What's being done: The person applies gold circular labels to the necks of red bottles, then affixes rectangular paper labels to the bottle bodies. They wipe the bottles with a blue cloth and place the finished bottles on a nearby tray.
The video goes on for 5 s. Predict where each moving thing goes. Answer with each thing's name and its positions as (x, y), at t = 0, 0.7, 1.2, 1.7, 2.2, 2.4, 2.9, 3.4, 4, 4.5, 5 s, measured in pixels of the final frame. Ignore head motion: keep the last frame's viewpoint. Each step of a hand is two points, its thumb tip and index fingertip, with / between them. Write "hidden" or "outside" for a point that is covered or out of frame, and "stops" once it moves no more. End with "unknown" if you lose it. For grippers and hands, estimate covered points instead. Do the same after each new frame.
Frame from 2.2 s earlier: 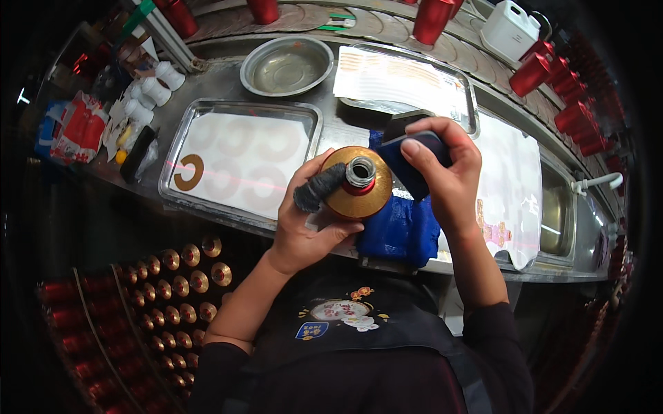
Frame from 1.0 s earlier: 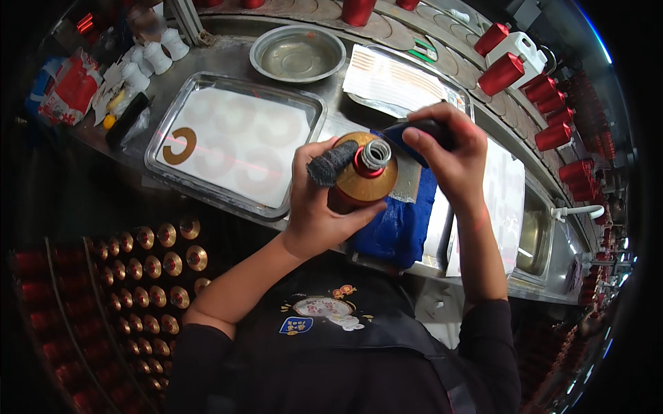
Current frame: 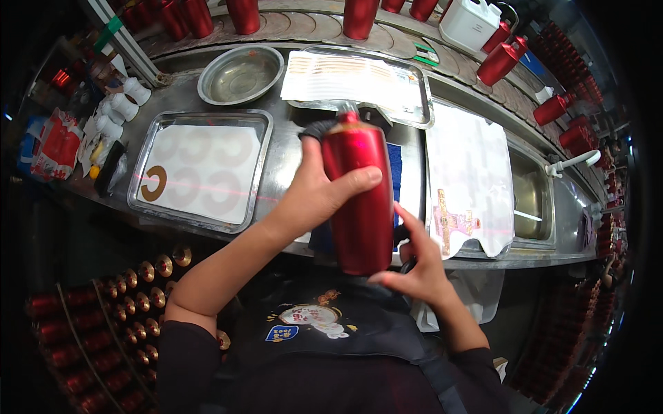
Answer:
red bottle with gold shoulder: (359, 197) (354, 189) (348, 189) (348, 189) (348, 189) (348, 189) (348, 189) (344, 201) stops
dark blue scraper: (402, 238) (408, 227) (412, 219) (419, 132) (425, 262) (392, 279) (396, 304) (395, 306) (395, 306) (395, 307) (391, 299)
thin gold strip decal: hidden hidden hidden hidden (369, 208) (344, 234) (348, 261) (351, 263) (350, 266) (351, 264) (351, 259)
left hand: (376, 172)/(335, 135) (378, 171)/(332, 145) (289, 72)/(272, 64) (368, 65)/(353, 52) (345, 190)/(329, 165) (321, 226)/(307, 201) (309, 244)/(295, 210) (331, 256)/(311, 211) (327, 256)/(311, 211) (331, 257)/(312, 210) (332, 278)/(320, 242)
right hand: (376, 260)/(393, 204) (364, 250)/(376, 200) (401, 231)/(400, 190) (410, 106)/(404, 74) (397, 216)/(399, 222) (365, 239)/(375, 242) (375, 268)/(381, 271) (375, 267)/(381, 272) unknown

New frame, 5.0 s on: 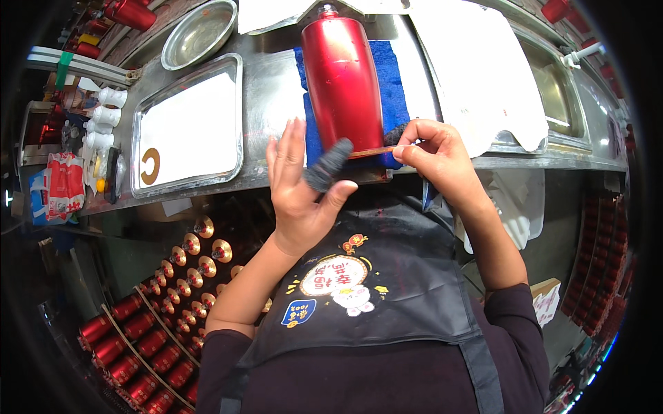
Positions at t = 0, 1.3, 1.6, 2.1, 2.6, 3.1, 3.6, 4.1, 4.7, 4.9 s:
red bottle with gold shoulder: (343, 85) (336, 80) (337, 79) (334, 71) stops
dark blue scraper: (429, 194) (432, 193) (436, 187) (425, 184) (430, 183) (423, 178) (430, 181) (425, 178) stops
thin gold strip decal: (371, 152) (354, 147) (363, 146) (374, 140) (354, 143) (367, 137) (354, 142) (371, 137) (360, 141) (348, 141)
left hand: (353, 178)/(328, 138) (336, 167)/(318, 126) (334, 174)/(331, 150) (358, 150)/(356, 121) (330, 173)/(321, 144) (356, 144)/(355, 113) (333, 172)/(320, 145) (350, 144)/(358, 113) (334, 165)/(330, 140) (346, 154)/(356, 133)
right hand: (395, 149)/(403, 155) (392, 150)/(400, 154) (397, 144)/(407, 149) (386, 143)/(393, 147) (390, 141)/(399, 148) (385, 135)/(387, 140) (389, 136)/(396, 141) (385, 133)/(389, 138) (388, 137)/(392, 141) (386, 131)/(387, 136)

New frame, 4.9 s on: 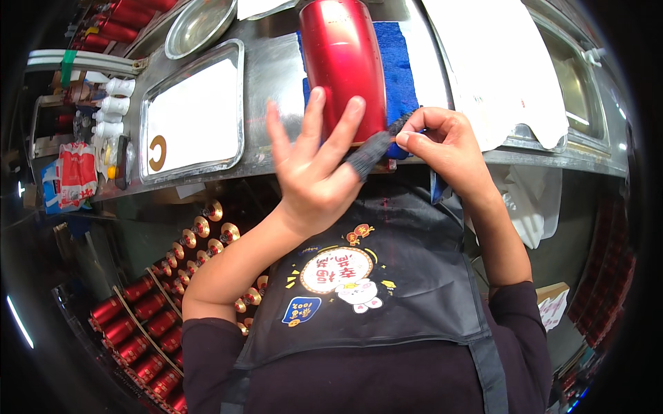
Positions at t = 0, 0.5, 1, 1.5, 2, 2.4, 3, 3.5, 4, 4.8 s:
dark blue scraper: (437, 185) (433, 200) (434, 193) (423, 201) (430, 197) (428, 193) (377, 207) (395, 205) (382, 207) (389, 148)
thin gold strip decal: (359, 144) (358, 147) (370, 143) (354, 146) (365, 145) (372, 143) (373, 144) (350, 150) (345, 147) (354, 141)
left hand: (358, 157)/(368, 137) (338, 176)/(323, 146) (344, 167)/(341, 151) (344, 155)/(327, 120) (339, 168)/(336, 146) (358, 148)/(357, 117) (339, 145)/(329, 115) (326, 173)/(307, 139) (340, 179)/(331, 152) (344, 147)/(354, 103)
right hand: (399, 135)/(401, 140) (395, 144)/(402, 150) (399, 140)/(404, 147) (389, 146)/(391, 150) (395, 144)/(398, 147) (395, 143)/(397, 146) (355, 148)/(389, 129) (371, 144)/(386, 132) (364, 139)/(386, 126) (395, 173)/(389, 151)

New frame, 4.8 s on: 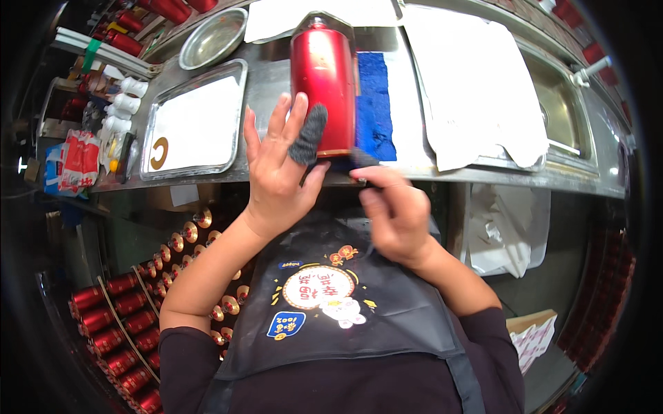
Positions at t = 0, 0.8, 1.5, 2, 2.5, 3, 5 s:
red bottle with gold shoulder: (322, 91) (331, 91) (335, 97) (336, 108) (336, 114) (340, 112) (341, 97)
dark blue scraper: (364, 161) (368, 168) (502, 175) (502, 83) (520, 118) (488, 52) (422, 96)
thin gold strip decal: (333, 153) (336, 158) (340, 164) (343, 179) (342, 191) (347, 188) (353, 173)
gold-lettered body label decal: hidden hidden (467, 147) (481, 88) (469, 68) (474, 64) (354, 110)
left hand: (324, 160)/(333, 118) (335, 155)/(319, 109) (339, 162)/(322, 112) (339, 174)/(326, 126) (342, 184)/(329, 137) (347, 183)/(330, 130) (312, 146)/(297, 112)
right hand: (369, 185)/(363, 164) (370, 188)/(358, 170) (497, 135)/(507, 141) (476, 62)/(496, 64) (495, 91)/(508, 92) (464, 37)/(463, 22) (389, 47)/(389, 34)

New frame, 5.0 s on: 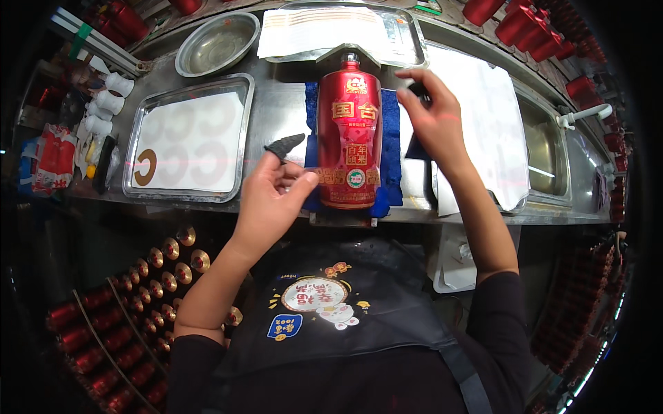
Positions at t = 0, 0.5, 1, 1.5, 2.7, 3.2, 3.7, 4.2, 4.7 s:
dark blue scraper: (418, 140) (403, 202) (409, 218) (422, 214) hidden hidden hidden hidden hidden
thin gold strip decal: (347, 206) (347, 206) (347, 210) (351, 208) (355, 218) (353, 217) (353, 215) (352, 210) (352, 209)
gold-lettered body label decal: (351, 143) (354, 143) (350, 143) (358, 145) (360, 156) (359, 153) (354, 150) (359, 143) (359, 142)
left hand: (313, 179)/(299, 141) (349, 177)/(351, 127) (329, 170)/(311, 121) (329, 172)/(310, 121) (352, 196)/(351, 133) (348, 191)/(329, 120) (346, 191)/(330, 119) (342, 184)/(337, 121) (345, 188)/(342, 126)
right hand: (396, 90)/(397, 74) (362, 168)/(361, 109) (376, 185)/(388, 119) (392, 166)/(402, 109) (360, 190)/(364, 122) (363, 187)/(372, 116) (366, 182)/(366, 120) (374, 185)/(374, 122) (372, 186)/(373, 118)

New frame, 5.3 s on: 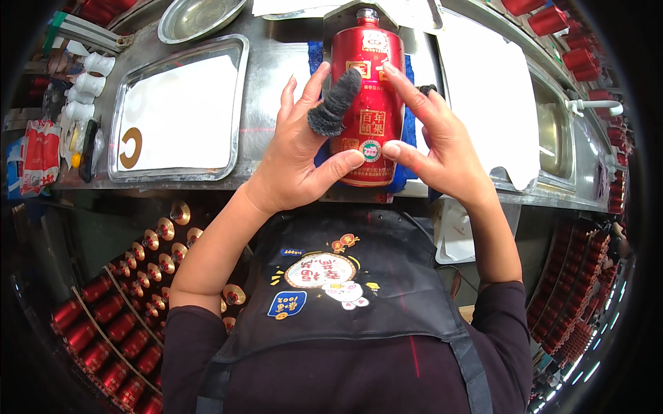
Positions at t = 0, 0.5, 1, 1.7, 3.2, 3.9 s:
dark blue scraper: (434, 194) hidden hidden (430, 191) (402, 8) (438, 54)
left hand: (361, 161)/(361, 93) (365, 161)/(362, 89) (362, 162)/(361, 91) (365, 163)/(359, 89) (372, 167)/(330, 82) (357, 78)/(335, 55)
right hand: (381, 154)/(389, 71) (378, 154)/(383, 72) (376, 154)/(384, 68) (379, 149)/(394, 58) (390, 25)/outside (424, 57)/(435, 41)

